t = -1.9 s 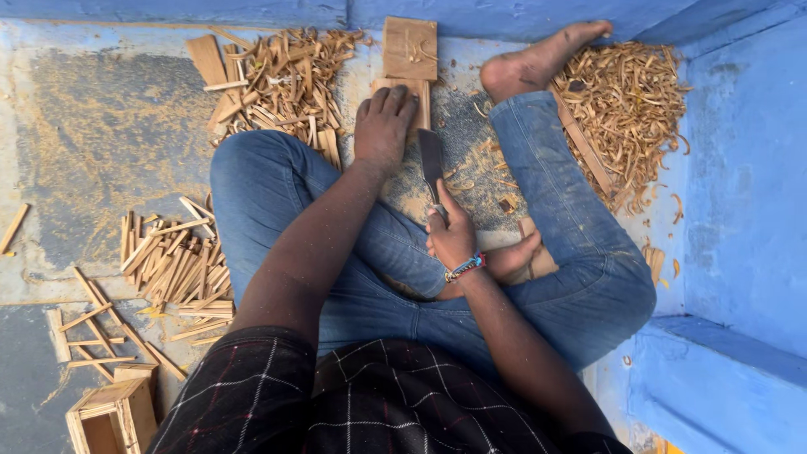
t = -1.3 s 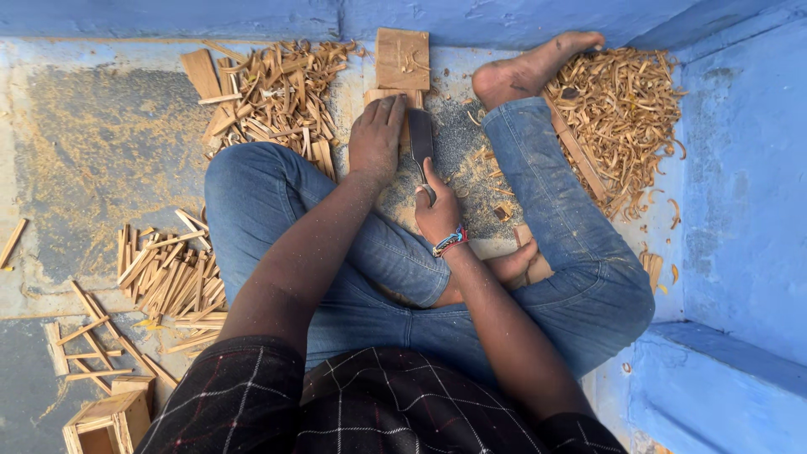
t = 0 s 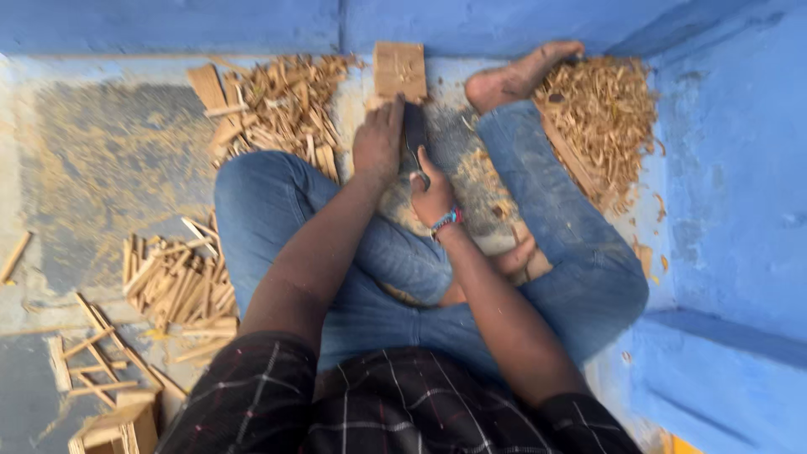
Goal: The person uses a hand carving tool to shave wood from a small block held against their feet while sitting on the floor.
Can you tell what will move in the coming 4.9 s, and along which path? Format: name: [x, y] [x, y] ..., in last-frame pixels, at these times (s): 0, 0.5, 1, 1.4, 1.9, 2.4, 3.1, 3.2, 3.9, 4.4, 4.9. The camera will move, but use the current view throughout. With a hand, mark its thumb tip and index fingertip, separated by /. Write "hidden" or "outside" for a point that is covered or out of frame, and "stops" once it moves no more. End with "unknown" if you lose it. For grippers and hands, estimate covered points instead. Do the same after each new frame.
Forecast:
wide flat-bladed chisel: [417, 154] [421, 162] [431, 143] [416, 136] [425, 146] [426, 149] [430, 143] [431, 143] [432, 135] [439, 170] [425, 182]
left hand: [392, 130]/[394, 90] [394, 132]/[396, 90] [396, 139]/[398, 122] [391, 168]/[394, 133] [398, 157]/[402, 118] [408, 167]/[404, 110] [405, 155]/[409, 106] [405, 154]/[409, 109] [410, 109]/[406, 84] [397, 132]/[408, 98] [399, 133]/[406, 95]
right hand: [417, 185]/[420, 158] [411, 166]/[418, 138] [426, 161]/[432, 136] [419, 155]/[425, 128] [419, 164]/[430, 139] [421, 172]/[432, 147] [425, 160]/[437, 135] [422, 160]/[434, 133] [424, 154]/[436, 130] [432, 197]/[443, 168] [421, 206]/[429, 175]

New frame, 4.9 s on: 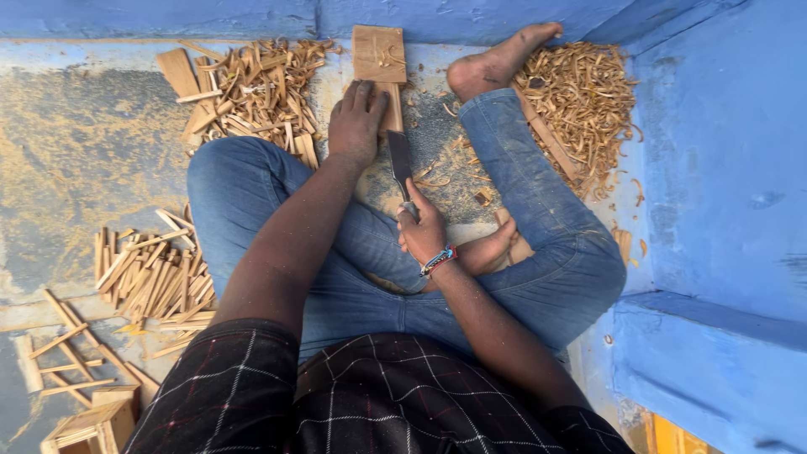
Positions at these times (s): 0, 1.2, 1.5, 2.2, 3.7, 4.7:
wide flat-bladed chisel: [403, 184] [399, 185] [398, 185] [401, 180] [399, 169] [397, 151]
right hand: [400, 210]/[407, 177] [397, 214]/[404, 178] [396, 214]/[403, 178] [399, 205]/[404, 170] [395, 190]/[401, 157] [390, 173]/[398, 143]

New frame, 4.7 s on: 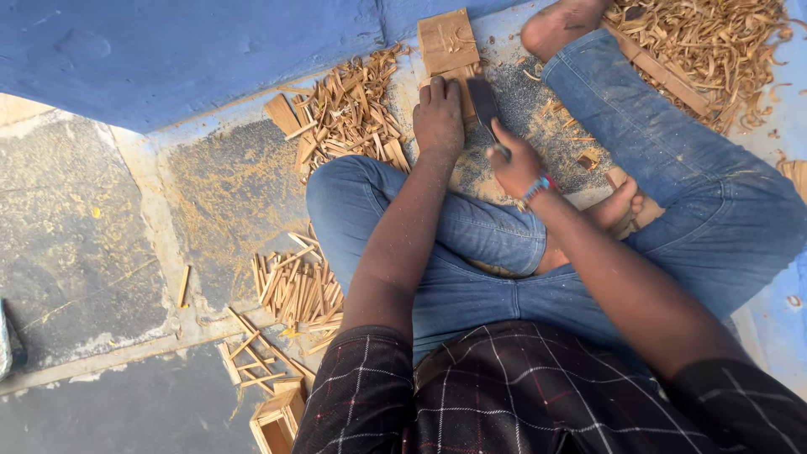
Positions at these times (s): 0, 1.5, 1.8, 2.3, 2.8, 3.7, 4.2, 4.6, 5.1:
wide flat-bladed chisel: [490, 126] [502, 126] [502, 121] [523, 107] [526, 109] [512, 119] [501, 121] [490, 146] [486, 148]
small wooden block being carved: [453, 96] [466, 89] [474, 99] [466, 113] [453, 98] [464, 90] [459, 76] [461, 70] [469, 67]
left hand: [451, 105]/[449, 78] [454, 107]/[454, 71] [460, 111]/[454, 64] [483, 136]/[442, 105] [470, 101]/[437, 68] [459, 118]/[448, 59] [454, 112]/[444, 55] stops
right hand: [488, 151]/[491, 118] [494, 144]/[496, 111] [495, 140]/[498, 108] [521, 129]/[526, 102] [520, 137]/[528, 106] [507, 149]/[516, 110] [498, 160]/[505, 117] [497, 185]/[497, 144] [492, 181]/[494, 140]

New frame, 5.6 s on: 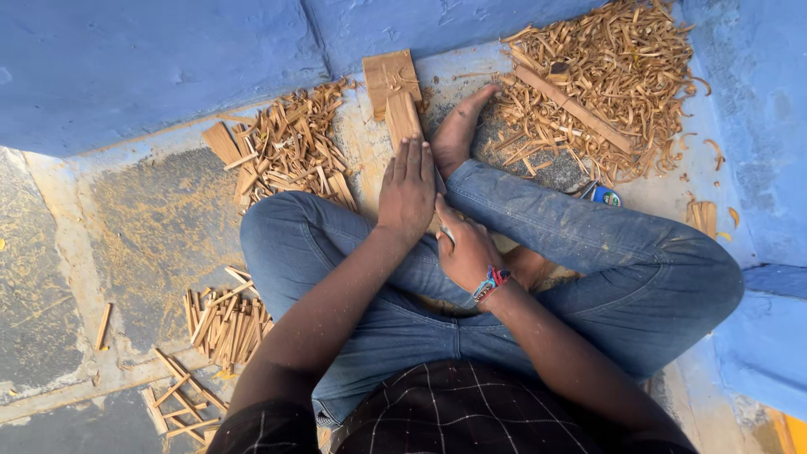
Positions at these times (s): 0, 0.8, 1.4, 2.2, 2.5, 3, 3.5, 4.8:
wide flat-bladed chisel: [436, 206] [440, 212] [435, 212] [440, 215] [433, 200] [431, 199] [425, 187] [431, 182]
left hand: [432, 188]/[421, 142] [429, 193]/[422, 152] [426, 183]/[421, 145] [415, 197]/[415, 153] [410, 163]/[415, 183] [413, 197]/[416, 209] [425, 187]/[448, 207] [431, 187]/[458, 206]
right hand: [439, 231]/[437, 190] [438, 242]/[437, 207] [436, 241]/[437, 208] [444, 254]/[446, 214] [440, 239]/[441, 199] [438, 234]/[436, 194] [436, 230]/[433, 189] [438, 224]/[434, 184]

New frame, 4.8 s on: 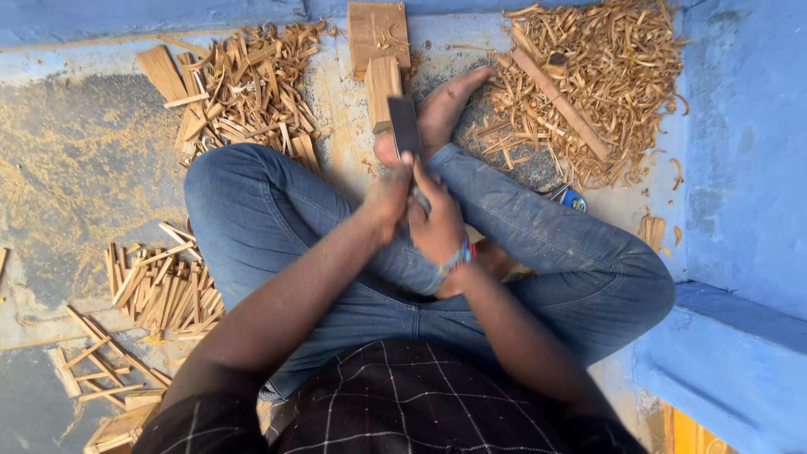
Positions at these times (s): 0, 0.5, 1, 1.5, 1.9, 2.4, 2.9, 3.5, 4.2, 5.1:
wide flat-bladed chisel: [410, 154] [415, 162] [411, 172] [413, 178] [411, 158] [409, 157] [407, 160] [404, 132] [458, 124] [445, 138]
left hand: [407, 158]/[431, 182] [418, 162]/[426, 194] [410, 168]/[426, 197] [412, 171]/[428, 185] [410, 154]/[426, 176] [410, 151]/[424, 168] [407, 157]/[419, 179] [399, 130]/[423, 145] [388, 130]/[390, 72] [398, 106]/[356, 83]
right hand: [413, 201]/[416, 159] [419, 203]/[417, 170] [415, 202]/[411, 167] [419, 205]/[424, 165] [415, 195]/[408, 158] [410, 197]/[405, 155] [412, 196]/[407, 153] [404, 173]/[399, 131] [443, 173]/[465, 128] [436, 176]/[449, 135]

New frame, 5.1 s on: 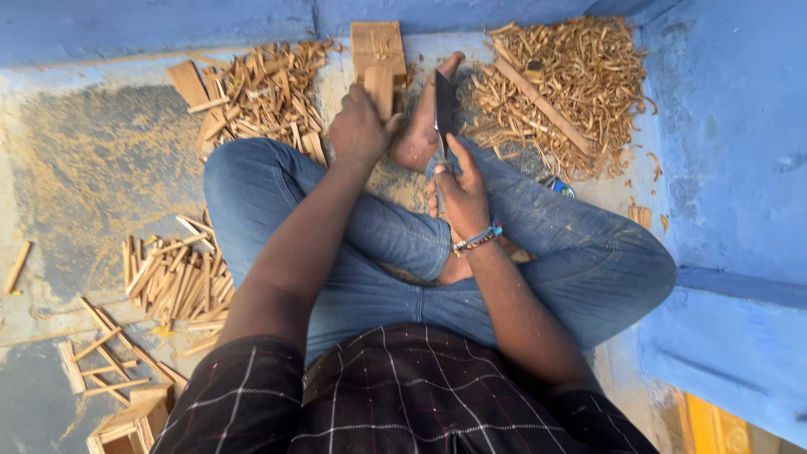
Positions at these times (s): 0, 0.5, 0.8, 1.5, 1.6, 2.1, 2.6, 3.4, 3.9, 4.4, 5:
wide flat-bladed chisel: [443, 136] [427, 142] [417, 153] [410, 143] [405, 116] [410, 113] [450, 125] [448, 147] [442, 156] [421, 172] [419, 170]
small wooden block being carved: [378, 96] [385, 93] [390, 82] [390, 82] [390, 82] [390, 82] [393, 91] [385, 97] [372, 102] [378, 101] [378, 97]
left hand: [398, 114]/[360, 94] [395, 126]/[368, 92] [403, 141]/[386, 119] [407, 125]/[414, 136] [407, 107]/[420, 133] [407, 117]/[398, 117] [404, 128]/[386, 57] [384, 131]/[392, 66] [368, 136]/[358, 72] [369, 129]/[364, 81] [364, 121]/[366, 73]
right hand: [436, 170]/[446, 134] [427, 182]/[439, 147] [420, 187]/[425, 150] [413, 174]/[410, 135] [408, 144]/[405, 112] [415, 152]/[418, 121] [450, 160]/[461, 124] [446, 184]/[455, 147] [442, 187]/[446, 158] [420, 200]/[427, 167] [418, 196]/[424, 164]

